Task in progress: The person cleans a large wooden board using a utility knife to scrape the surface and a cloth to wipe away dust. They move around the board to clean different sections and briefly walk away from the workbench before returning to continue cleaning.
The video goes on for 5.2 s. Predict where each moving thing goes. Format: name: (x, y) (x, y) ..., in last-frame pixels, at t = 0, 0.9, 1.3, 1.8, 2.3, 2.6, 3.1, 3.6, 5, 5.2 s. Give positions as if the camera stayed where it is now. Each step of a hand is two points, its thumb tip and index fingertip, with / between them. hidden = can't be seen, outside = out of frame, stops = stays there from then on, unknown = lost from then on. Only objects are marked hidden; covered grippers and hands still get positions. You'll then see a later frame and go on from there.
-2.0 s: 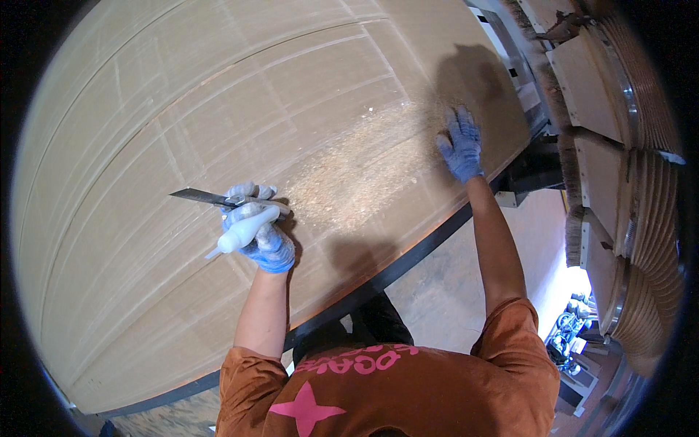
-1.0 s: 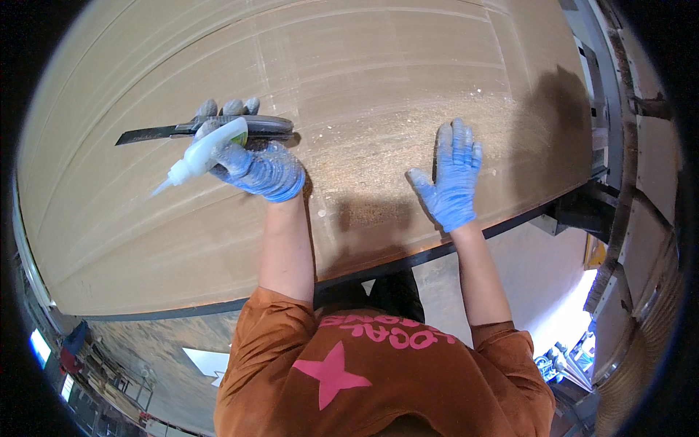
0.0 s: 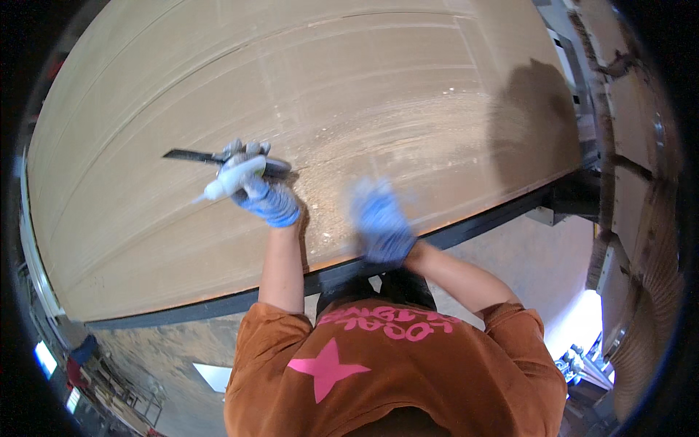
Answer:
utility knife with long blade: (229, 162) (308, 226) (308, 297) (261, 309) (228, 290) (225, 292) (243, 279) (360, 220) (240, 241) (241, 242)
small white glue bottle: (234, 178) (316, 252) (322, 314) (275, 322) (244, 304) (241, 306) (257, 293) (370, 240) (509, 128) (510, 127)
left hand: (242, 181)/(232, 151) (336, 249)/(333, 233) (342, 312)/(335, 288) (289, 324)/(269, 295) (259, 310)/(248, 284) (253, 308)/(255, 291) (272, 298)/(264, 274) (379, 253)/(379, 230) (227, 233)/(226, 223) (227, 233)/(226, 223)
right hand: (347, 243)/(348, 197) (418, 212)/(431, 168) (477, 106)/(499, 90) (284, 255)/(268, 204) (339, 216)/(348, 172) (325, 215)/(331, 173) (312, 262)/(299, 233) (380, 258)/(388, 230) (507, 130)/(515, 130) (507, 128)/(516, 127)

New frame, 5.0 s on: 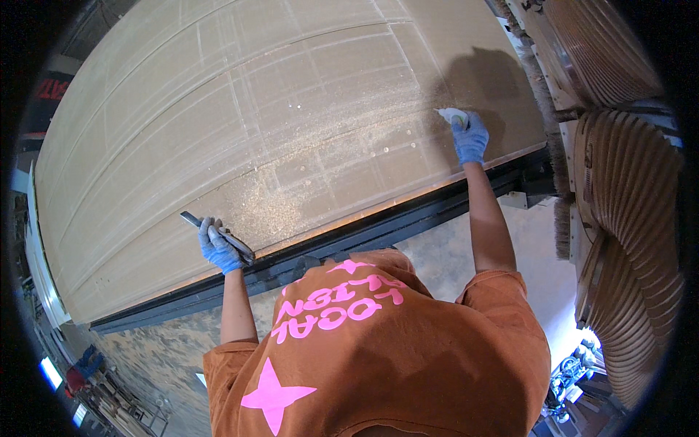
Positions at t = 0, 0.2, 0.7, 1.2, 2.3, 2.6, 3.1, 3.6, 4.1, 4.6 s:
small white glue bottle: (454, 116) (455, 115) (460, 114) (468, 113) (470, 111) (468, 112) (458, 113) (447, 114) (450, 114) (440, 116)
right hand: (452, 118)/(461, 117) (452, 116)/(462, 114) (456, 114)/(467, 113) (464, 113)/(472, 110) (465, 112)/(473, 109) (464, 112)/(473, 111) (454, 113)/(463, 111) (441, 113)/(450, 111) (444, 112)/(452, 111) (434, 115)/(439, 112)

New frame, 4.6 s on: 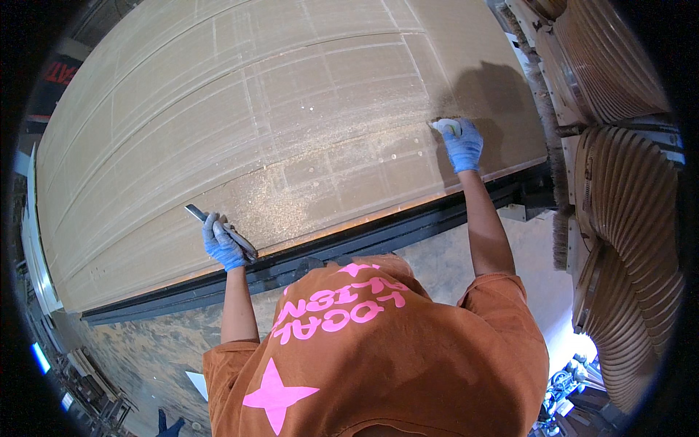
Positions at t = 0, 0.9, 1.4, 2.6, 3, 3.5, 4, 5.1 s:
small white glue bottle: (447, 127) (447, 127) (449, 127) (428, 128) (424, 129) (425, 128) (417, 130) (409, 133)
right hand: (441, 125)/(446, 123) (441, 124)/(445, 124) (445, 124)/(448, 124) (424, 129)/(430, 126) (419, 130)/(428, 126) (421, 129)/(429, 126) (414, 131)/(423, 129) (406, 134)/(415, 129)

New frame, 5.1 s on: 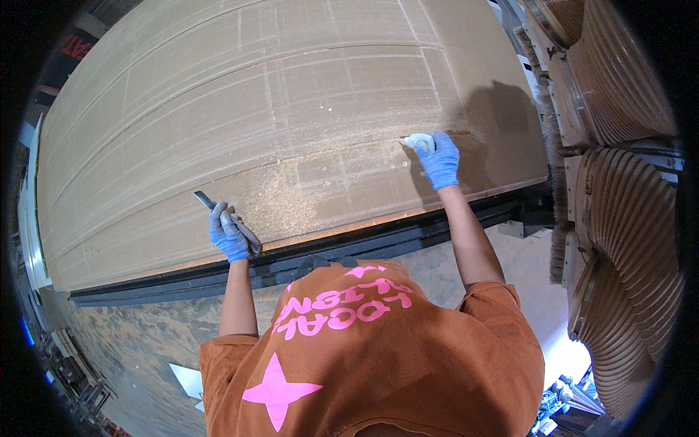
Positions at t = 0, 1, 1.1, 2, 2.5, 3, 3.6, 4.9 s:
small white glue bottle: (421, 142) (429, 158) (429, 162) (427, 166) (418, 168) (416, 169) (447, 160) (450, 175)
right hand: (417, 143)/(427, 139) (427, 159)/(435, 155) (428, 162)/(436, 159) (428, 167)/(435, 163) (416, 170)/(425, 166) (415, 170)/(424, 166) (447, 162)/(454, 158) (450, 176)/(457, 173)

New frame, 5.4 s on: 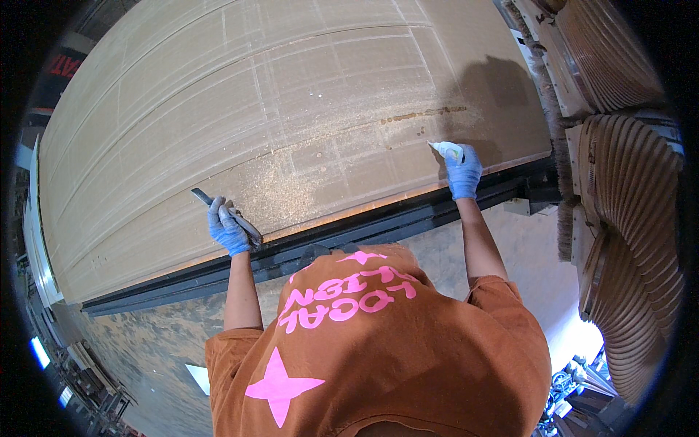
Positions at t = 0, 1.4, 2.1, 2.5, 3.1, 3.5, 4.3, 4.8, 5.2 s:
small white glue bottle: (449, 151) (347, 151) (348, 151) (351, 163) (350, 165) (352, 165) (377, 133) (385, 131) (399, 130)
right hand: (447, 151)/(455, 148) (348, 154)/(358, 146) (348, 156)/(357, 144) (351, 166)/(358, 156) (349, 167)/(358, 159) (351, 166)/(359, 157) (377, 138)/(387, 130) (386, 133)/(394, 126) (397, 133)/(406, 126)

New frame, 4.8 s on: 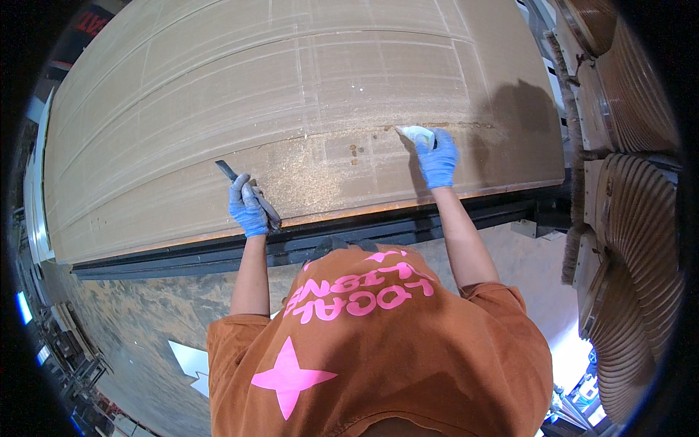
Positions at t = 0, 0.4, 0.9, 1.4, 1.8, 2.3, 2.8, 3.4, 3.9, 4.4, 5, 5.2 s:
utility knife with long blade: (250, 191) (250, 192) (250, 193) (250, 191) (222, 200) (224, 200) (226, 200) (225, 200) (205, 203) (198, 211) (201, 210) (203, 208)
small white glue bottle: (418, 135) (431, 136) (436, 136) (430, 136) (393, 134) (390, 135) (383, 136) (368, 138) (374, 139) (367, 137) (363, 140) (355, 140)
left hand: (245, 185)/(245, 176) (245, 186)/(246, 177) (245, 186)/(244, 176) (246, 185)/(246, 176) (218, 191)/(218, 182) (219, 193)/(219, 184) (221, 193)/(221, 184) (220, 193)/(220, 184) (201, 194)/(201, 184) (182, 199)/(177, 189) (187, 199)/(184, 187) (190, 198)/(186, 186)
right hand: (419, 138)/(427, 132) (429, 139)/(438, 134) (435, 138)/(443, 134) (430, 139)/(438, 136) (393, 138)/(403, 130) (389, 138)/(399, 132) (383, 139)/(393, 132) (366, 142)/(379, 133) (373, 141)/(384, 135) (365, 140)/(374, 133) (360, 142)/(371, 135) (355, 145)/(365, 136)

